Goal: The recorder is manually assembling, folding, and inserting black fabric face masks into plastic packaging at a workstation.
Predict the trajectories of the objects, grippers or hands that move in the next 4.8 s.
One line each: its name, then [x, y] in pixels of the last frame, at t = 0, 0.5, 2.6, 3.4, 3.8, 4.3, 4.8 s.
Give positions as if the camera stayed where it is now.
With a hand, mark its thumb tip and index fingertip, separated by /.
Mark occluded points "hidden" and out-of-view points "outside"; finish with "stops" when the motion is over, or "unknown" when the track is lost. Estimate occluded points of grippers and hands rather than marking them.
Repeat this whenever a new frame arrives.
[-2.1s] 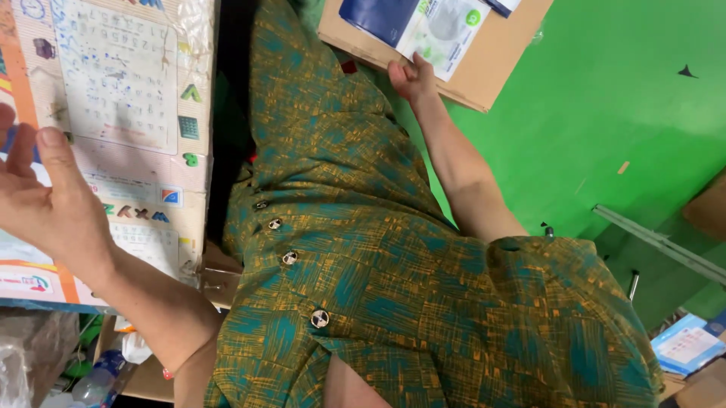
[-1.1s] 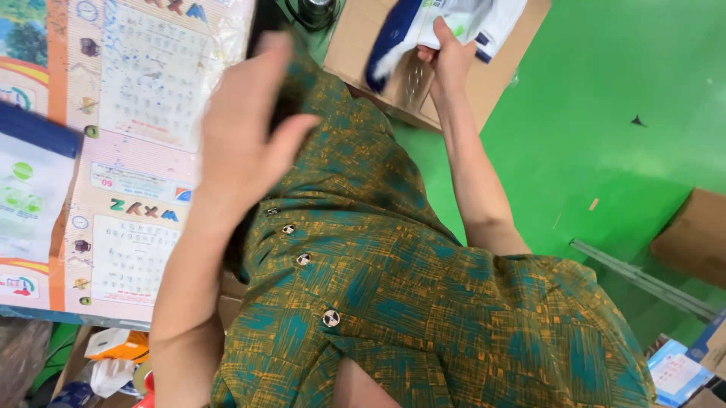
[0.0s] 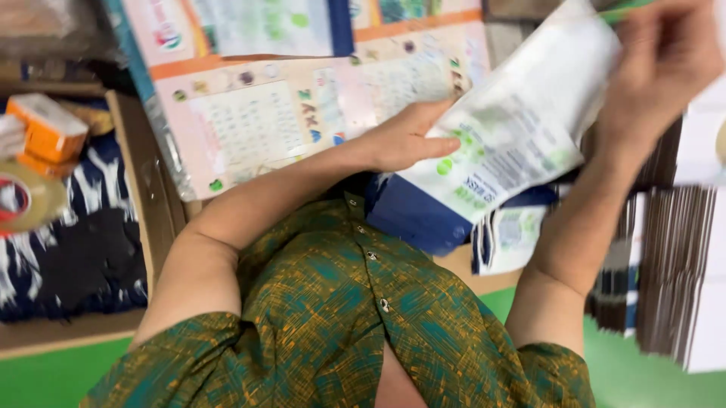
stack of white and blue mask pouches: [493, 142] outside [15, 21] stops
bunch of black face masks: hidden hidden hidden [449, 2] [345, 24] [358, 104] [376, 127]
left hand: [456, 143]/[475, 107] [245, 16]/[245, 8] unknown
right hand: [655, 2]/[641, 28] outside outside [433, 13]/outside [377, 65]/outside [361, 124]/[371, 82] [360, 119]/[378, 48]

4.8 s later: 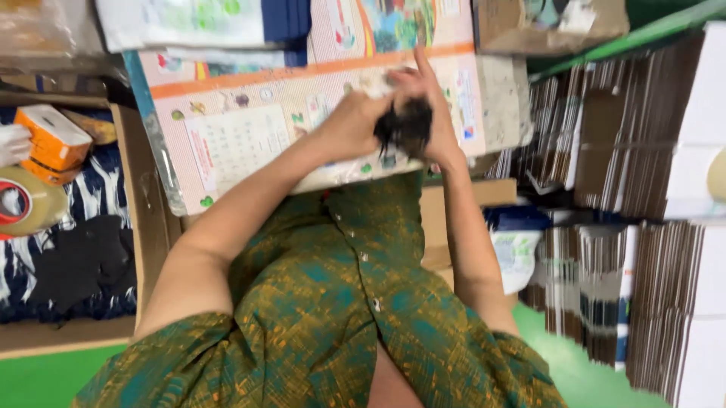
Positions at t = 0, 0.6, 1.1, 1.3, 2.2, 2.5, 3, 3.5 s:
bunch of black face masks: [405, 125] [421, 55] [409, 53] [409, 55] hidden hidden hidden hidden
white and blue mask pouch: hidden hidden outside outside [362, 41] [403, 89] [401, 112] [430, 114]
left hand: [389, 133]/[417, 81] outside outside outside [433, 77]/[437, 29] [424, 135]/[443, 45] [422, 97]/[428, 73] [452, 87]/[444, 83]
right hand: [388, 116]/[414, 49] [399, 76]/[417, 40] [395, 81]/[409, 43] [395, 83]/[409, 43] [423, 91]/[426, 78] [416, 104]/[423, 89] [456, 98]/[466, 73] [472, 94]/[476, 101]

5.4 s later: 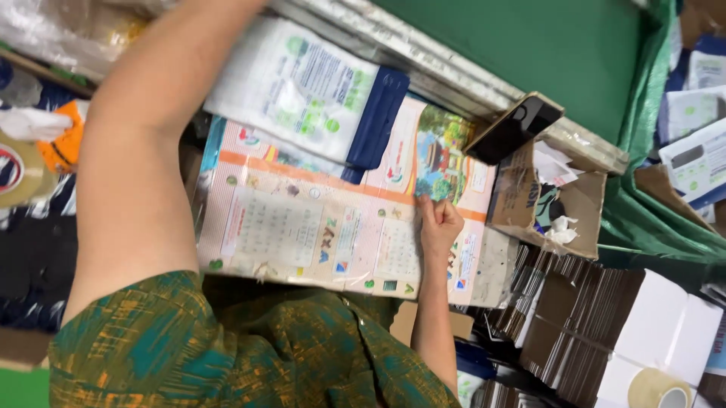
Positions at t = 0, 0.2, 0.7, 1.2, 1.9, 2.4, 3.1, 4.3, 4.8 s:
bunch of black face masks: hidden hidden hidden [462, 239] [444, 186] [423, 220] [414, 232] [423, 191] [427, 242]
white and blue mask pouch: hidden hidden hidden hidden hidden hidden hidden [354, 110] [411, 185]
right hand: [428, 196]/[440, 221] [433, 203]/[447, 207] [472, 175]/[493, 153] [494, 238]/[522, 194] [452, 223]/[509, 215] [400, 243]/[426, 224] [389, 240]/[407, 218] [408, 210]/[428, 188] [428, 247]/[450, 236]

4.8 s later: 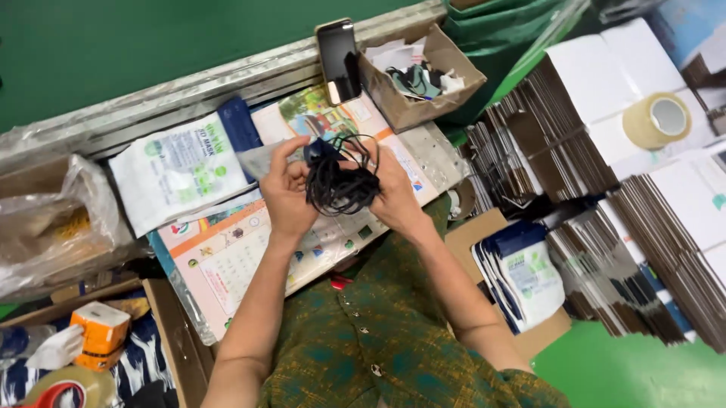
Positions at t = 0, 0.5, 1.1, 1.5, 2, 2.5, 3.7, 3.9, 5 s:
white and blue mask pouch: [284, 159] [341, 190] [349, 199] [352, 206] [338, 195] hidden hidden hidden hidden
left hand: [333, 173]/[313, 137] [358, 216]/[350, 149] [354, 200]/[355, 190] [349, 195]/[345, 188] [306, 180]/[287, 152] [322, 161]/[321, 162] [334, 172]/[334, 167] [334, 172]/[331, 172] [268, 138]/[270, 115]
right hand: [348, 183]/[348, 161] [355, 210]/[363, 198] [370, 198]/[371, 177] [374, 186]/[378, 189] [375, 156]/[376, 160] [377, 75]/[367, 81] [310, 122]/[323, 138] [305, 133]/[318, 144] [308, 127]/[320, 144]

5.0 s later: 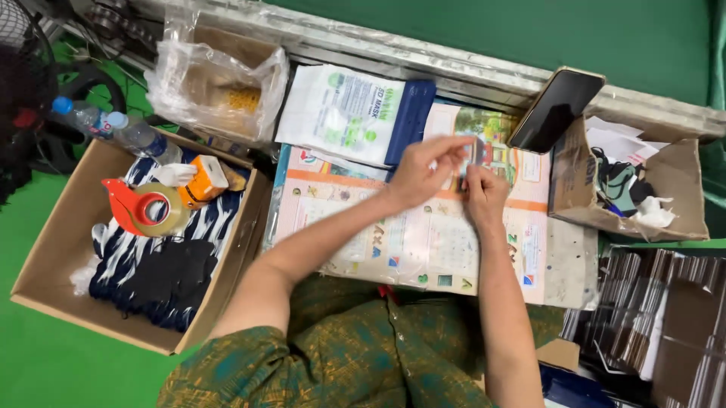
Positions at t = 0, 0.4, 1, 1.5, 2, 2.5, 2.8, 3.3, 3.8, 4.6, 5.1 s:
bunch of black face masks: outside outside outside [443, 179] [579, 325] [469, 198] [471, 200] [463, 228] [466, 234] [507, 226] [474, 211]
left hand: [448, 157]/[466, 142] [397, 2]/outside outside [418, 182]/[425, 165] [405, 201]/[409, 160] [453, 234]/[457, 200] [450, 220]/[452, 208] [452, 260]/[456, 196] [450, 255]/[473, 196] [380, 111]/[374, 110] [391, 116]/[383, 115]
right hand: [471, 168]/[466, 188] [466, 166]/[461, 187] [473, 179]/[470, 197] [495, 187]/[489, 148] [532, 259]/[549, 233] [477, 213]/[497, 196] [496, 237]/[595, 206] [452, 248]/[478, 227] [441, 248]/[467, 216] [487, 237]/[515, 216] [457, 222]/[480, 200]

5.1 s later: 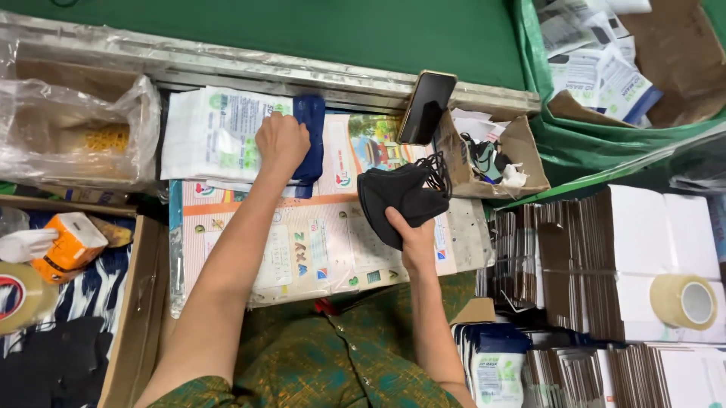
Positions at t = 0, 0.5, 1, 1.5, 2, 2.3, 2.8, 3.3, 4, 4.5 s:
bunch of black face masks: [403, 199] [407, 185] [424, 225] [437, 220] hidden hidden hidden hidden hidden hidden
white and blue mask pouch: [246, 134] [342, 163] [359, 165] [400, 229] [408, 234] [412, 231] [429, 251] [389, 227] hidden hidden
left hand: [303, 125]/[294, 126] [360, 177]/[362, 173] [390, 197]/[404, 154] [414, 225]/[418, 182] [424, 247]/[428, 224] [426, 238]/[432, 218] [447, 250]/[442, 244] [397, 198]/[387, 198] [391, 218]/[394, 213] [390, 227]/[390, 223]
right hand: [389, 212]/[404, 187] [388, 197]/[403, 177] [415, 218]/[429, 206] [418, 239]/[427, 235] [420, 246]/[420, 236] [429, 247]/[429, 236] [449, 249]/[455, 244] [426, 230]/[432, 230] [433, 186]/[421, 197] [397, 208]/[399, 216]

